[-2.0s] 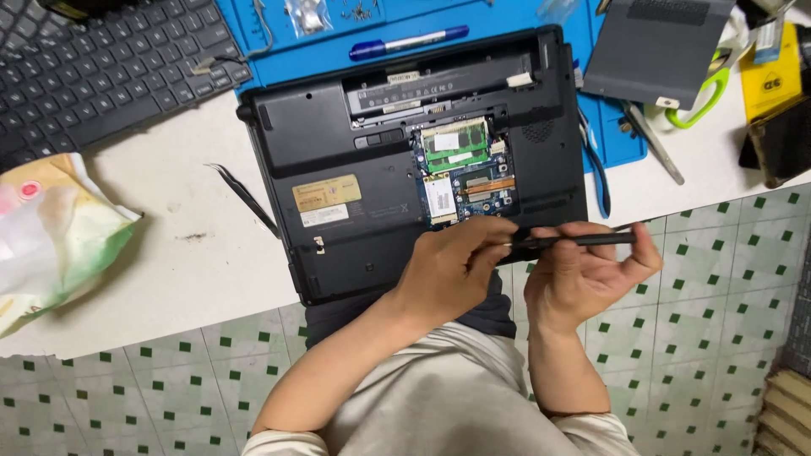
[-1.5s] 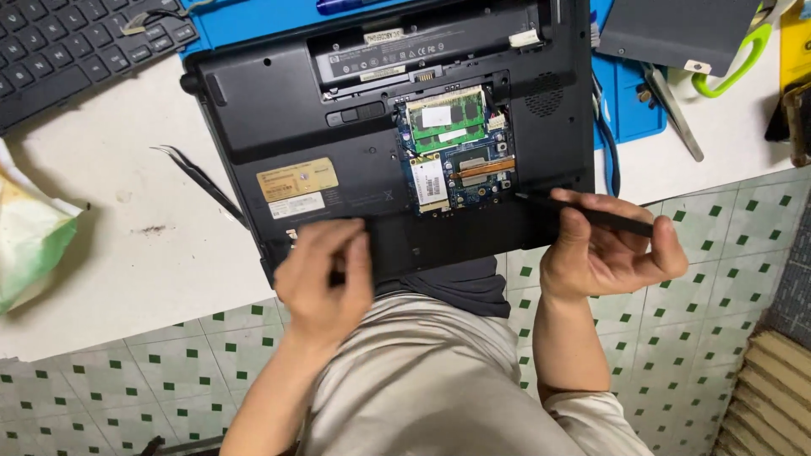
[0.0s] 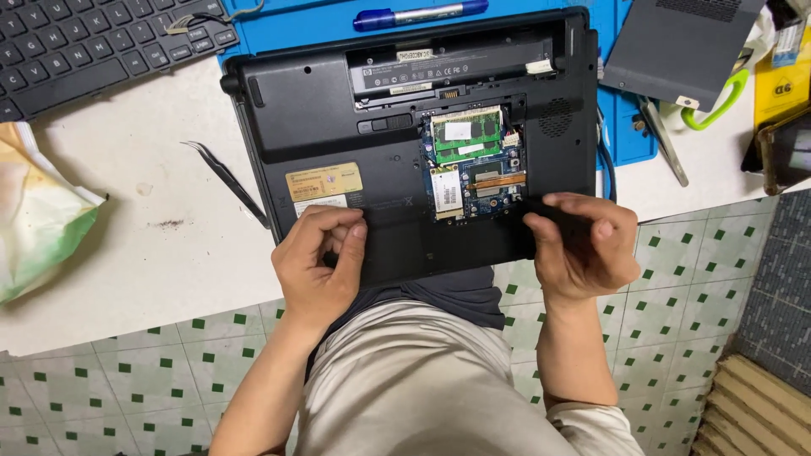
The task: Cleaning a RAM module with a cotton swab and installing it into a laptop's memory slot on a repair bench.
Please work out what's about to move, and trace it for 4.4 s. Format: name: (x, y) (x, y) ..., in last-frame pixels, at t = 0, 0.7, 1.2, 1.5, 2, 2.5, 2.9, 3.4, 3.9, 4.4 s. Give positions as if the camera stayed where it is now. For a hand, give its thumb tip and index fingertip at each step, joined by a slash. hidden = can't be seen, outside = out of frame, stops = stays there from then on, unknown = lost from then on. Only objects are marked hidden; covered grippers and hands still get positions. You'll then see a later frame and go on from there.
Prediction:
black precision screwdriver: (568, 218) (574, 209) (570, 208) (569, 207) (575, 211) (572, 209) (573, 209) (572, 212) (597, 207) (638, 180)
left hand: (354, 219)/(358, 215) (354, 220)/(357, 216) (356, 221)/(358, 215) (355, 222)/(357, 216) (354, 223)/(359, 215) (353, 222)/(359, 217) (352, 222)/(357, 215) (353, 221)/(358, 215) (489, 253)/(483, 222) (418, 65)/(439, 61)
right hand: (535, 211)/(607, 223) (552, 199)/(615, 212) (562, 207)/(615, 211) (540, 204)/(614, 207) (564, 207)/(622, 215) (549, 207)/(621, 215) (557, 207)/(618, 206) (555, 212)/(616, 212) (576, 209)/(656, 192) (628, 174)/(698, 169)

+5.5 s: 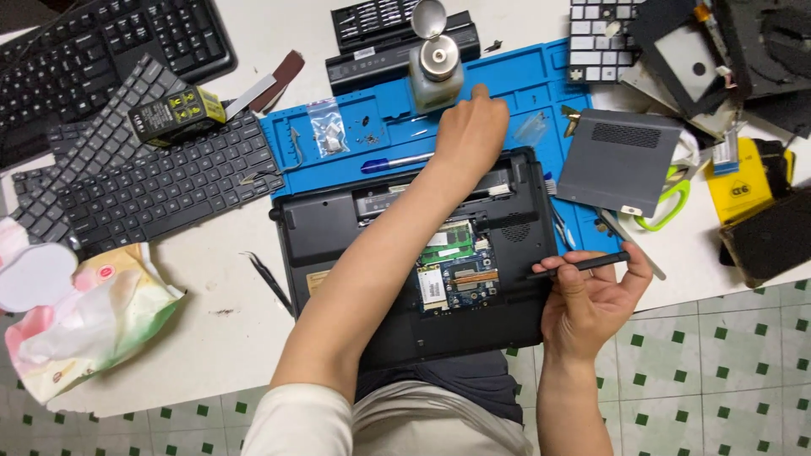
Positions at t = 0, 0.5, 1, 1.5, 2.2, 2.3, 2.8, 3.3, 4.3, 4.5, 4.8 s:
black precision screwdriver: (584, 265) (586, 263) (599, 267) (565, 280) (566, 281) (564, 285) (561, 289) (567, 295) (528, 310) (521, 307) (516, 305)
left hand: (485, 131)/(490, 121) (483, 115)/(483, 110) (524, 243)/(527, 234) (496, 291)/(501, 277) (497, 297)/(497, 289) (494, 298)/(494, 290) (493, 296)/(489, 284) (403, 293)/(404, 281) (347, 298)/(342, 289) stops
right hand: (563, 265)/(631, 249) (570, 263)/(632, 244) (597, 265)/(651, 257) (569, 278)/(624, 265) (566, 284)/(624, 264) (562, 285)/(624, 271) (550, 287)/(616, 273) (554, 288)/(614, 294) (513, 303)/(562, 321) (509, 301)/(547, 312) (498, 296)/(526, 305)

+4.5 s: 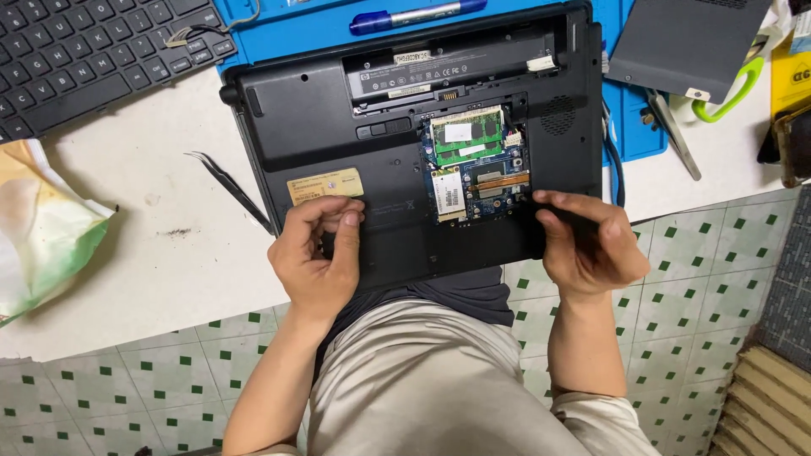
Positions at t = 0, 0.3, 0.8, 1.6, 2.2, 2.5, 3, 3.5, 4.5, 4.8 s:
right hand: (545, 211)/(616, 222) (534, 205)/(587, 215) (553, 210)/(606, 215) (570, 203)/(628, 209) (561, 198)/(618, 211) (545, 213)/(614, 214) (562, 208)/(624, 210) (562, 208)/(614, 211) (569, 205)/(638, 210) (569, 211)/(622, 215)

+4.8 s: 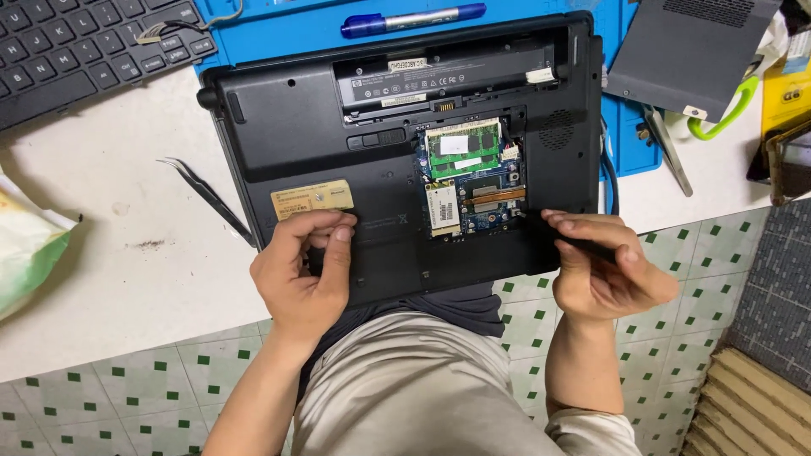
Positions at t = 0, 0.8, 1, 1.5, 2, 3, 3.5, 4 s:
black precision screwdriver: (578, 241) (596, 228) (595, 236) (522, 252) (528, 253) (615, 189) (617, 193) (622, 191)
blue and silver marker pen: (413, 19) (413, 19) (413, 19) (413, 19) (413, 19) (413, 19) (447, 25) (424, 32)
small silver screwdriver bit: hidden (527, 215) (514, 235) hidden hidden hidden outside outside
left hand: (341, 226)/(334, 218) (343, 229)/(338, 219) (392, 259)/(401, 244) (434, 266)/(450, 274) (431, 271)/(448, 277) outside/(476, 5) outside outside
right hand: (569, 234)/(628, 246) (580, 220)/(659, 232) (575, 231)/(659, 233) (500, 263)/(589, 232) (505, 262)/(599, 230) (595, 188)/(683, 181) (593, 192)/(681, 184) (606, 190)/(689, 181)

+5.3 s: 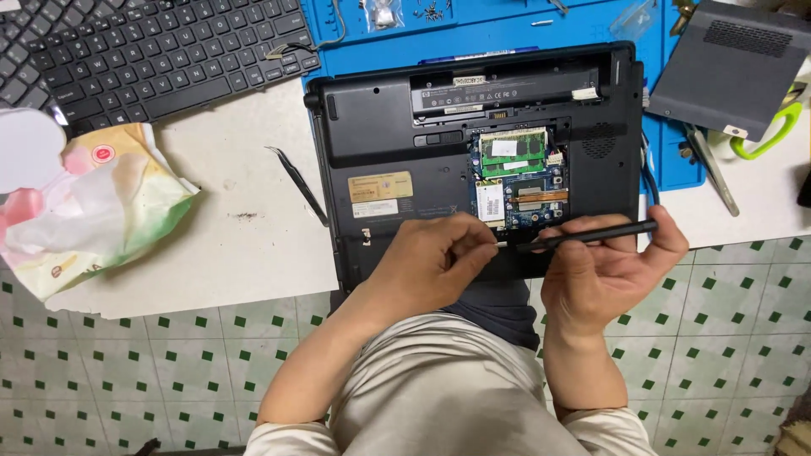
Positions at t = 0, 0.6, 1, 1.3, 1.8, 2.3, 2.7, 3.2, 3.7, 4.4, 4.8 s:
black precision screwdriver: (588, 236) (576, 246) (573, 242) (562, 238) (593, 213) (562, 187) (556, 185) (555, 180) (543, 183) stops
small silver screwdriver bit: (501, 244) (502, 261) (499, 258) (507, 236) (520, 200) hidden hidden hidden hidden hidden hidden
left hand: (491, 250)/(491, 249) (491, 266)/(493, 264) (488, 262)/(492, 259) (492, 256)/(498, 259) (493, 224)/(482, 194) (411, 207)/(414, 186) stops
right hand: (573, 241)/(651, 217) (559, 251)/(638, 230) (550, 248)/(640, 220) (545, 241)/(627, 212) (569, 221)/(662, 206) (537, 185)/(608, 178) (531, 183)/(598, 174) (530, 180)/(593, 168) (517, 184)/(568, 174) (515, 178)/(563, 170) (521, 180)/(563, 170)

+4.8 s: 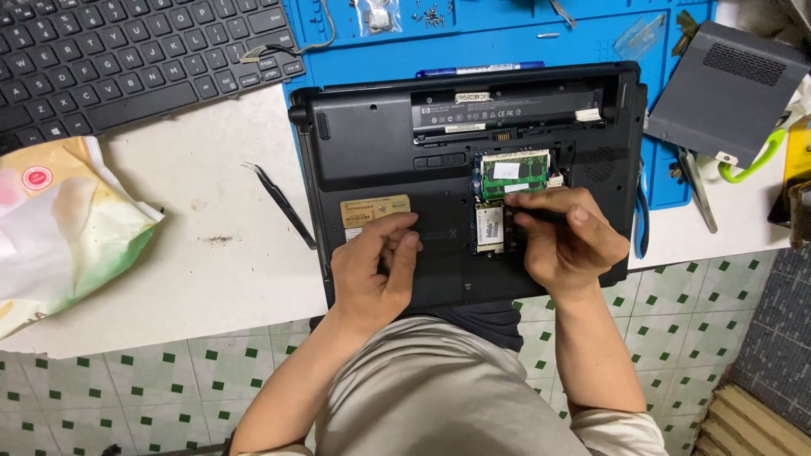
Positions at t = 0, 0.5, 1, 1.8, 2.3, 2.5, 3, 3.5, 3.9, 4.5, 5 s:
black precision screwdriver: (544, 215) (556, 216) (555, 216) (551, 217) (554, 214) (556, 215) (555, 212) (568, 210) (562, 205) (564, 201) (589, 199)
small silver screwdriver bit: hidden hidden hidden hidden hidden hidden hidden hidden hidden (502, 205) (517, 211)
left hand: (406, 234)/(415, 216) (407, 235)/(413, 216) (407, 234)/(414, 215) (406, 235)/(415, 218) (405, 235)/(413, 217) (406, 237)/(415, 218) (408, 235)/(417, 217) (409, 233)/(417, 217) (457, 216)/(471, 186) (478, 216)/(498, 181) (507, 222)/(509, 203)
right hand: (523, 212)/(573, 212) (539, 214)/(599, 214) (537, 215)/(595, 219) (533, 213)/(592, 216) (533, 219)/(599, 213) (541, 214)/(603, 208) (529, 216)/(608, 209) (543, 211)/(611, 203) (533, 207)/(615, 192) (545, 208)/(623, 184) (563, 208)/(664, 180)

